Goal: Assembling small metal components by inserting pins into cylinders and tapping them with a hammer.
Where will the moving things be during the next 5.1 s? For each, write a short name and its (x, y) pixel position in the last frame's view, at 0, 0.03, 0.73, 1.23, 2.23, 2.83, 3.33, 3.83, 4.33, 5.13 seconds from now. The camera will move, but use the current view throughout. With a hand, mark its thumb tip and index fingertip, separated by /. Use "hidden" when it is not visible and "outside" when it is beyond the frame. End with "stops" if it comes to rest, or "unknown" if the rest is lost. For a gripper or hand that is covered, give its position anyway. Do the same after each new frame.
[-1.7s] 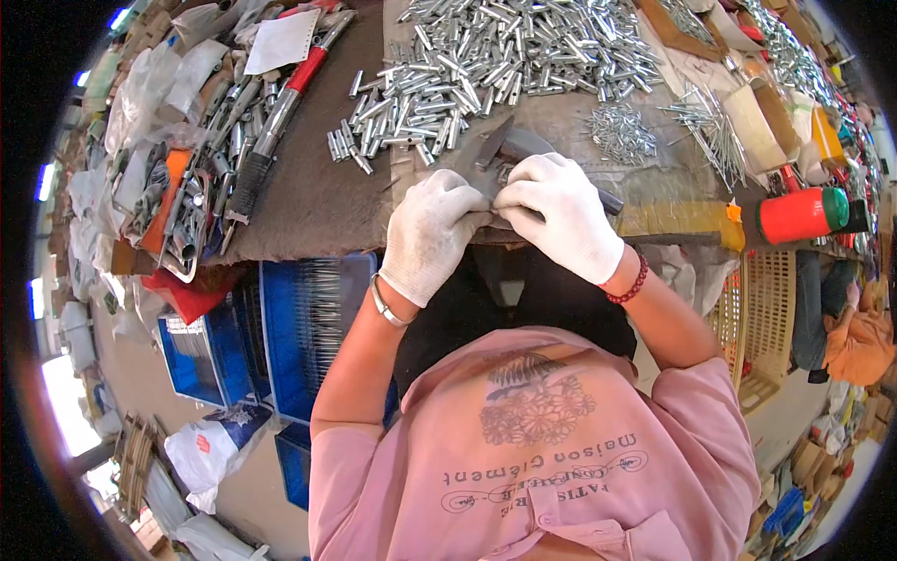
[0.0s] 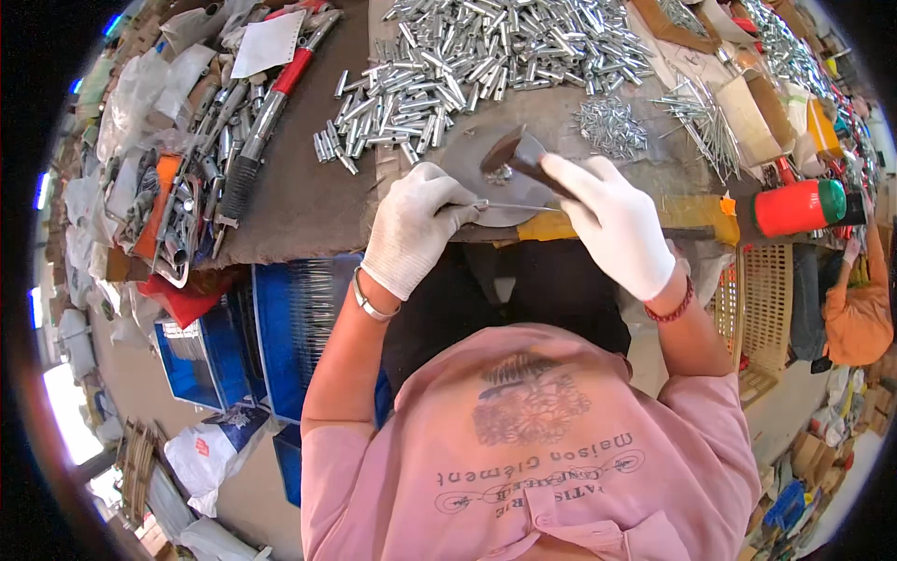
small hammer with dark handle: (533, 167) (531, 176) (530, 197) (526, 173) (523, 159) stops
silver cylinder with attached pin: (485, 205) (486, 204) (483, 203) (484, 208) (449, 242) hidden hidden hidden hidden hidden
silver metal cylinder: hidden hidden hidden hidden hidden hidden hidden hidden (363, 185) (463, 202)
long thin metal pin: hidden hidden hidden hidden hidden hidden hidden hidden (669, 132) (508, 197)
left hand: (469, 216)/(466, 208) (468, 215)/(466, 207) (466, 218)/(463, 209) (467, 217)/(466, 207) (445, 248)/(412, 210) (327, 352)/(318, 355) (291, 342)/(286, 348) (375, 164)/(347, 145) (370, 195)/(365, 176) (462, 215)/(463, 201)
right hand: (570, 195)/(547, 159) (571, 202)/(545, 166) (570, 234)/(539, 199) (555, 205)/(537, 163) (488, 295)/(477, 256) (548, 196)/(533, 160) (540, 208)/(521, 177) (553, 230)/(536, 212) (676, 147)/(672, 142) (539, 200)/(537, 199)

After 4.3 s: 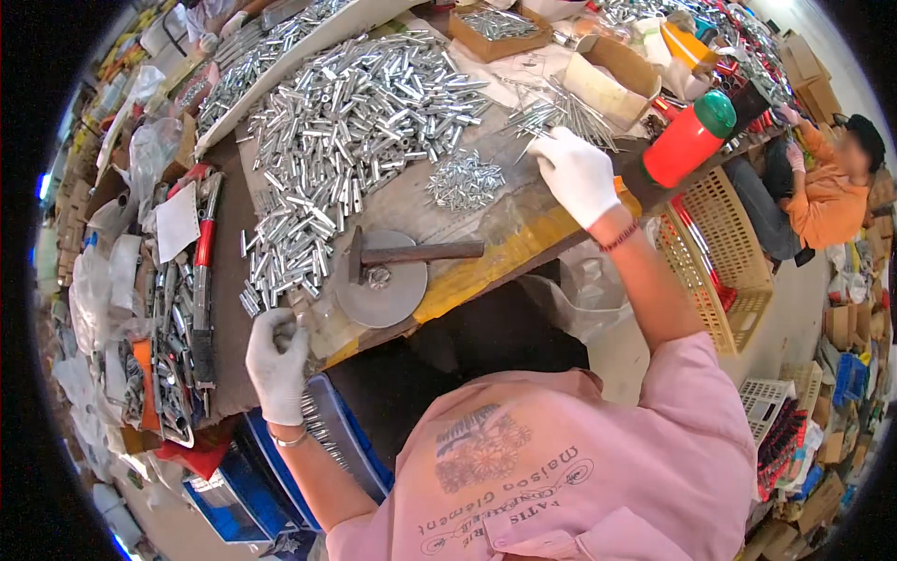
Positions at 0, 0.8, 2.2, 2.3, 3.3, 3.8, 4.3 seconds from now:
small hammer with dark handle: (404, 254) (404, 254) (404, 254) (404, 254) (404, 254) (379, 255) (409, 294)
silver metal cylinder: (292, 323) (369, 307) (373, 315) stops
long thin metal pin: (528, 149) (400, 289) (406, 294) (407, 295) (409, 298) (410, 299) (412, 314)
left hand: (300, 328)/(290, 314) (372, 318)/(368, 308) stops
right hand: (541, 158)/(536, 156) (426, 280)/(423, 280) (464, 211)/(465, 211) (461, 211)/(462, 211) (384, 303)/(359, 293) (412, 273)/(377, 250) (458, 301)/(416, 291)

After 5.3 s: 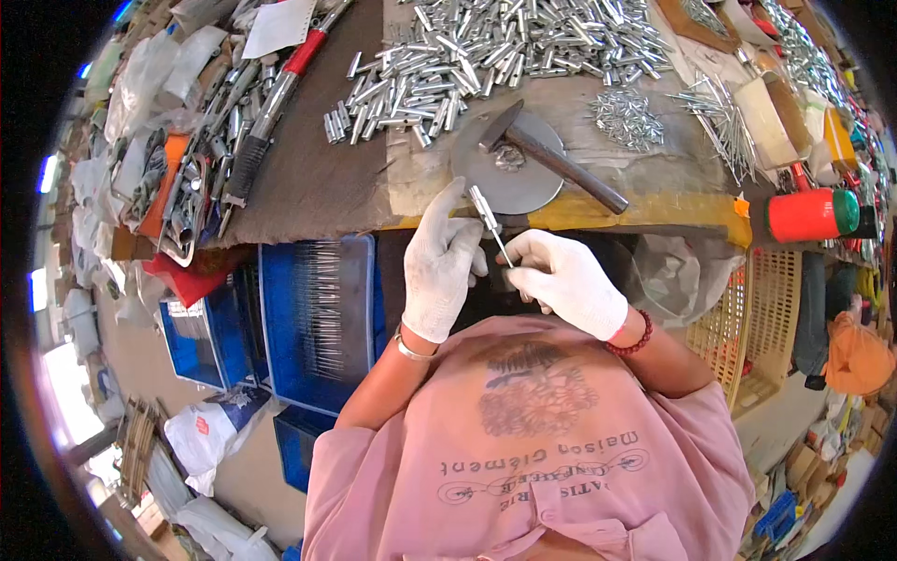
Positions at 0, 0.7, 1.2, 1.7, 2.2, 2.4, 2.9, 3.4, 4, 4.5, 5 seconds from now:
silver metal cylinder: (484, 209) (329, 322) hidden hidden hidden hidden hidden hidden hidden hidden hidden
silver metal cylinder: hidden hidden hidden hidden hidden (359, 158) (361, 178) (441, 190) (480, 194) stops
long thin metal pin: hidden hidden hidden hidden hidden hidden hidden (681, 135) (551, 186) (516, 197) (510, 200)
left hand: (472, 234)/(458, 190) (335, 322)/(327, 322) (332, 323)/(322, 324) (305, 168)/(299, 150) (345, 139)/(353, 130) (360, 160)/(366, 140) (353, 200)/(353, 163) (440, 194)/(440, 181) (477, 199)/(479, 190) (477, 207)/(476, 193) (475, 209)/(480, 197)
right hand: (511, 279)/(504, 265) (557, 191)/(539, 158) (566, 189)/(554, 160) (542, 209)/(526, 184) (527, 219)/(507, 196) (526, 222)/(504, 200) (592, 200)/(588, 184) (695, 147)/(697, 149) (577, 196)/(574, 190) (546, 201)/(542, 199) (534, 197)/(529, 199)

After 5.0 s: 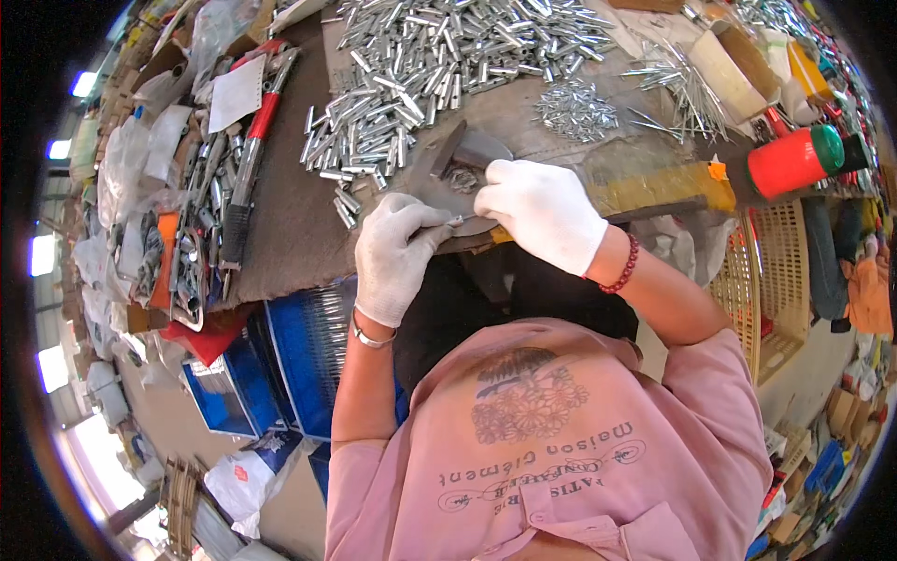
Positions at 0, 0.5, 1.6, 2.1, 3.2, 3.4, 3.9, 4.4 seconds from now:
small hammer with dark handle: (479, 160) (479, 160) (479, 160) (479, 160) (464, 161) (496, 166) (491, 217) (488, 199)
long thin metal pin: (472, 217) (491, 211) (493, 210) (493, 209) (478, 215) (489, 210) (496, 198) (478, 211)
right hand: (495, 209)/(490, 212) (589, 140)/(587, 136) (568, 137)/(561, 136) (528, 153)/(522, 151) (489, 200)/(459, 164) (527, 183)/(507, 153) (539, 246)/(505, 213) (529, 227)/(501, 192)

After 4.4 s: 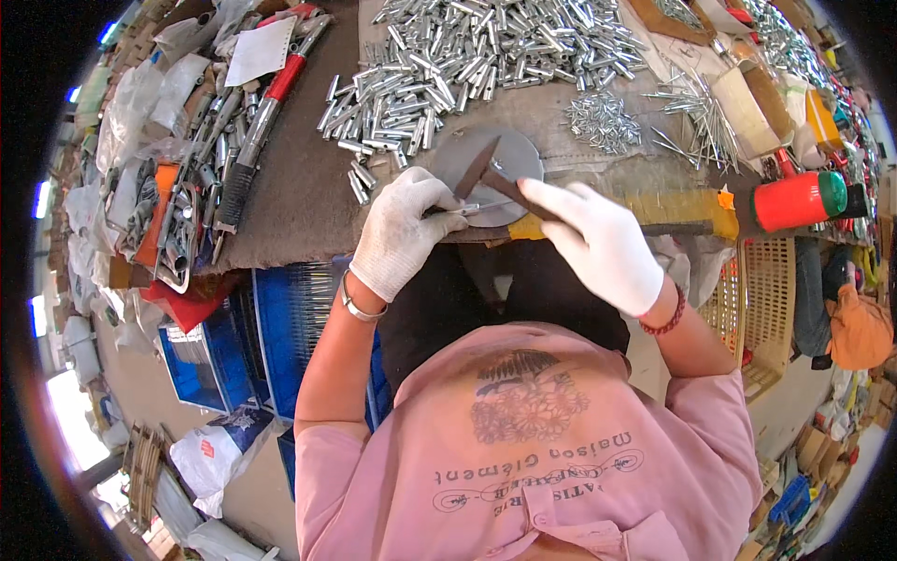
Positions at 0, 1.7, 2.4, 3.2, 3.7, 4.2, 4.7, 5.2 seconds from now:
small hammer with dark handle: (516, 192) (506, 148) stops
silver metal cylinder: (465, 209) (322, 367) hidden hidden hidden hidden hidden hidden
long thin metal pin: (498, 203) (349, 371) hidden hidden hidden hidden hidden hidden
silver metal cylinder: hidden hidden hidden (352, 184) (463, 209) (458, 198) (460, 205) (464, 216)
long thin metal pin: hidden hidden hidden (664, 137) (593, 159) (496, 197) (495, 201) (499, 210)
left hand: (456, 225)/(452, 213) (327, 365)/(317, 367) (261, 327)/(255, 328) (354, 198)/(345, 192) (474, 221)/(464, 213) (459, 208)/(455, 200) (456, 213)/(453, 204) (460, 222)/(460, 214)
right hand: (549, 227)/(529, 187) (531, 189)/(518, 161) (528, 209)/(508, 190) (675, 144)/(673, 145) (633, 155)/(636, 132) (524, 196)/(529, 199) (526, 201)/(526, 203) (535, 200)/(532, 197)

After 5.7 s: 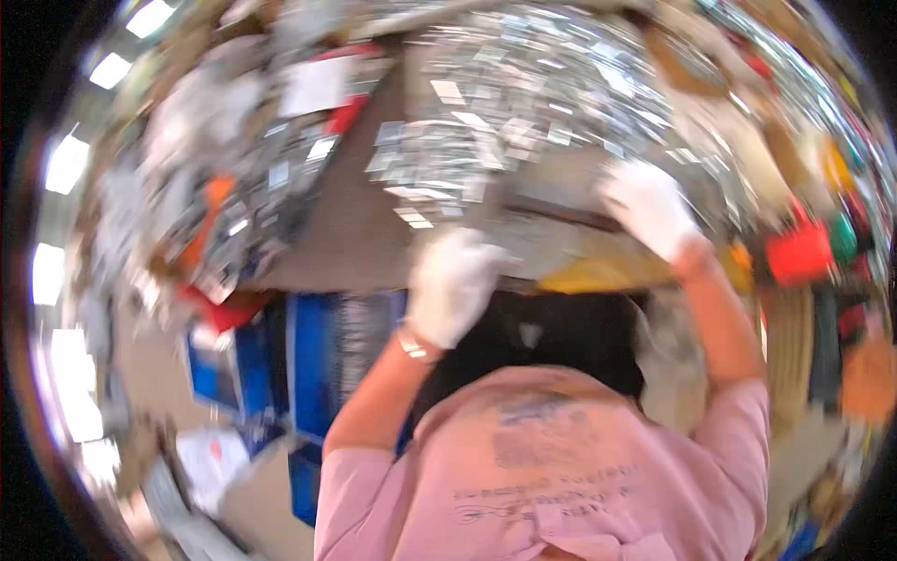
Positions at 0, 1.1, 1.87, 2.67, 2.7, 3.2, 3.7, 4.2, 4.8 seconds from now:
small hammer with dark handle: (549, 209) (549, 209) (549, 209) (557, 213) (560, 214) (558, 264) (559, 226) (572, 231) (572, 231)
silver metal cylinder: (502, 258) (519, 256) (524, 261) (517, 260) (516, 260) (516, 261) (517, 262) (523, 263) (419, 286)
long thin metal pin: hidden hidden hidden (553, 259) (552, 258) (551, 260) (549, 261) (535, 301) (449, 330)
left hand: (490, 267)/(500, 262) (505, 264)/(506, 256) (511, 269)/(513, 263) (508, 269)/(507, 261) (508, 269)/(507, 261) (511, 271)/(511, 260) (514, 273)/(511, 262) (504, 289)/(497, 249) (426, 305)/(410, 276)
right hand: (614, 199)/(613, 197) (540, 251)/(538, 246) (540, 265)/(537, 261) (581, 227)/(568, 200) (584, 229)/(573, 202) (600, 290)/(568, 261) (573, 272)/(570, 254) (541, 325)/(538, 320) (539, 302)/(522, 267)

